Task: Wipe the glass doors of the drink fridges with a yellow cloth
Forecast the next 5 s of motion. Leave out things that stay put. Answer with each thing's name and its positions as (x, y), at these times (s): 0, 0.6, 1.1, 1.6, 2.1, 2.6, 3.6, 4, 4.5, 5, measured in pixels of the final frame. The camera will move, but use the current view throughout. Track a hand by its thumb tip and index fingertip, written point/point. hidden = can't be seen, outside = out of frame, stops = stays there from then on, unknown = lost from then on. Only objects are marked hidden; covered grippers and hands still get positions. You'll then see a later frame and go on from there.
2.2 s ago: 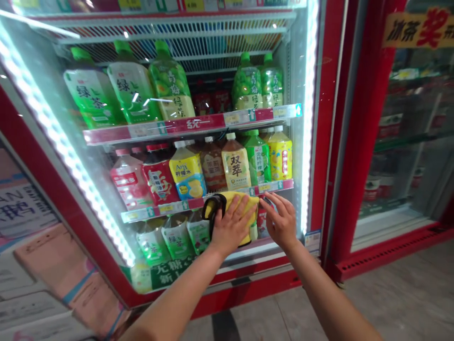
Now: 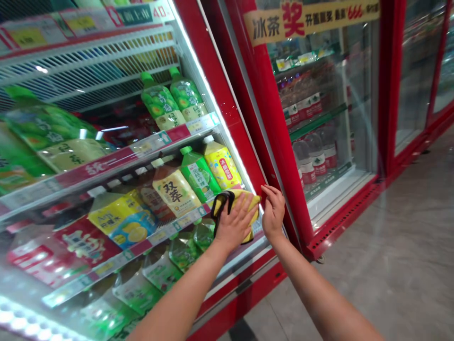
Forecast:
yellow cloth with black trim: (236, 214) (249, 192) (239, 172) (221, 173) (182, 190) (156, 218) (62, 266) (71, 278) (22, 323) outside
left hand: (252, 222)/(258, 205) (256, 202)/(269, 184) (253, 189)/(265, 167) (238, 190)/(246, 167) (206, 200)/(208, 178) (184, 225)/(183, 204) (117, 257)/(103, 235) (110, 282)/(108, 258) (75, 306)/(57, 286) (20, 332)/outside
right hand: (270, 197)/(261, 187) (283, 188)/(277, 176) (279, 187)/(274, 175) (263, 183)/(258, 170) (236, 192)/(227, 174) (217, 212)/(203, 196) (176, 252)/(157, 239) (171, 265)/(149, 253) (123, 272)/(94, 263) (74, 303)/(32, 304)

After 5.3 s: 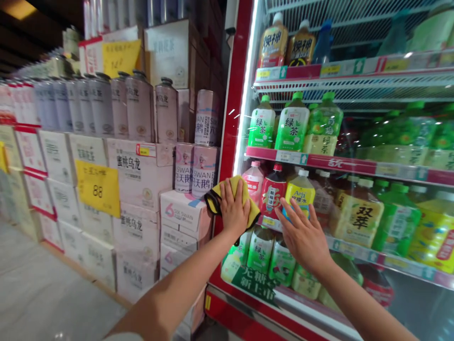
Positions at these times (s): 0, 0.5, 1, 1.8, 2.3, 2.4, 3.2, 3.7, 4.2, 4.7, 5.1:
yellow cloth with black trim: (233, 202) (233, 192) (231, 192) (241, 197) (245, 207) (242, 189) (295, 205) (323, 209) (348, 214) (383, 204) (417, 215)
left hand: (246, 201)/(240, 183) (245, 192)/(235, 174) (240, 186)/(229, 171) (256, 193)/(258, 173) (257, 213)/(269, 197) (257, 194)/(262, 175) (304, 218)/(326, 204) (336, 222)/(363, 205) (358, 228)/(398, 215) (397, 222)/(452, 203) (432, 235)/outside
right hand: (284, 227)/(273, 210) (283, 228)/(271, 212) (280, 226)/(272, 208) (297, 223)/(288, 205) (315, 231)/(303, 212) (321, 227)/(308, 208) (351, 232)/(337, 210) (394, 249)/(379, 226) outside/(435, 232) outside outside

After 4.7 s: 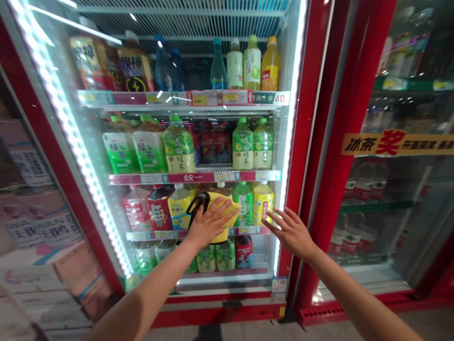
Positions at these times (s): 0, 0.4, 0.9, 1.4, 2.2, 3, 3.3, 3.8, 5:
yellow cloth with black trim: (214, 216) (234, 216) (259, 208) (279, 208) (278, 207) (228, 195) (216, 184) (181, 197) (152, 208)
left hand: (229, 222)/(241, 208) (245, 224)/(261, 212) (265, 221)/(286, 209) (284, 214)/(297, 204) (284, 210)/(300, 200) (247, 196)/(249, 175) (234, 196)/(237, 175) (207, 203)/(208, 182) (168, 215)/(172, 198)
right hand: (270, 229)/(259, 221) (285, 231)/(273, 222) (301, 227)/(288, 217) (319, 216)/(309, 199) (321, 208)/(315, 192) (288, 198)/(282, 182) (274, 197)/(267, 181) (242, 206)/(228, 190) (184, 213)/(178, 200)

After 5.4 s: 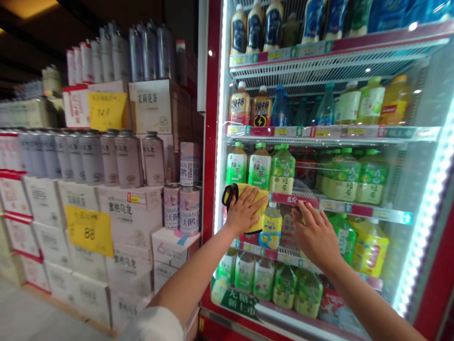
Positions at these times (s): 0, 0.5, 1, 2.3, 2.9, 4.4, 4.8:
yellow cloth with black trim: (245, 207) (223, 204) (211, 208) (240, 184) (252, 192) (318, 186) (333, 163)
left hand: (257, 212)/(262, 195) (235, 205)/(236, 187) (224, 203)/(217, 188) (253, 188)/(256, 169) (267, 197)/(274, 180) (330, 196)/(346, 176) (354, 173)/(362, 147)
right hand: (297, 225)/(292, 213) (270, 206)/(263, 193) (263, 205)/(259, 191) (277, 205)/(265, 195) (318, 202)/(302, 180) (397, 218)/(365, 197) (409, 213)/(380, 193)

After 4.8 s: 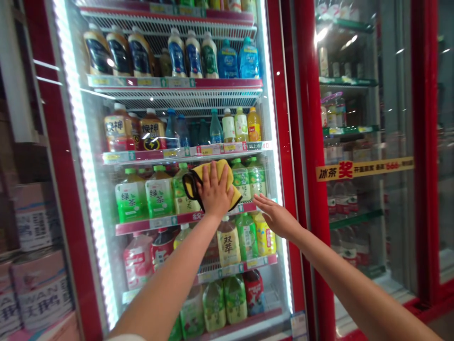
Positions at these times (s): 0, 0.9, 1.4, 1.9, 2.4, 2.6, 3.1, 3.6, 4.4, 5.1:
yellow cloth with black trim: (213, 186) (266, 205) (271, 205) (267, 208) (284, 191) (287, 182) (282, 169) (273, 173) (274, 179) (251, 193)
left hand: (231, 189)/(228, 169) (204, 216)/(210, 200) (219, 225)/(226, 208) (234, 203)/(239, 186) (235, 203)/(243, 187) (235, 203)/(244, 187) (235, 203)/(242, 187) (234, 203)/(243, 188) (235, 203)/(230, 184) (219, 210)/(214, 189)
right hand: (267, 211)/(251, 200) (264, 206)/(255, 190) (256, 204)/(254, 188) (255, 203)/(250, 193) (273, 186)/(270, 175) (279, 181)/(276, 170) (270, 169)/(269, 158) (263, 174)/(260, 164) (260, 177)/(258, 167) (238, 192)/(233, 182)

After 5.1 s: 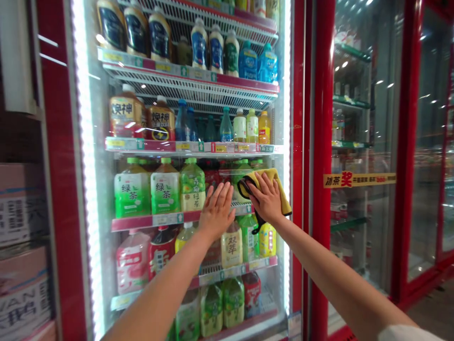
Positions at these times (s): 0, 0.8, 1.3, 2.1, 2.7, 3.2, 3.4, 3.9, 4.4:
yellow cloth with black trim: (265, 193) (240, 183) (224, 184) (207, 198) (179, 184) (157, 179) (149, 199) (129, 199) (109, 192)
left hand: (232, 208)/(232, 186) (202, 214)/(202, 194) (198, 217)/(191, 195) (134, 221)/(123, 198) (131, 222)/(123, 200) (107, 238)/(77, 214) (101, 242)/(70, 218) (100, 248)/(74, 222) (98, 248)/(68, 225)
right hand: (251, 192)/(248, 181) (225, 181)/(224, 168) (209, 185)/(207, 170) (181, 207)/(174, 194) (157, 190)/(150, 176) (135, 184)/(127, 170) (127, 209)/(117, 199) (97, 210)/(85, 203) (77, 203)/(57, 202)

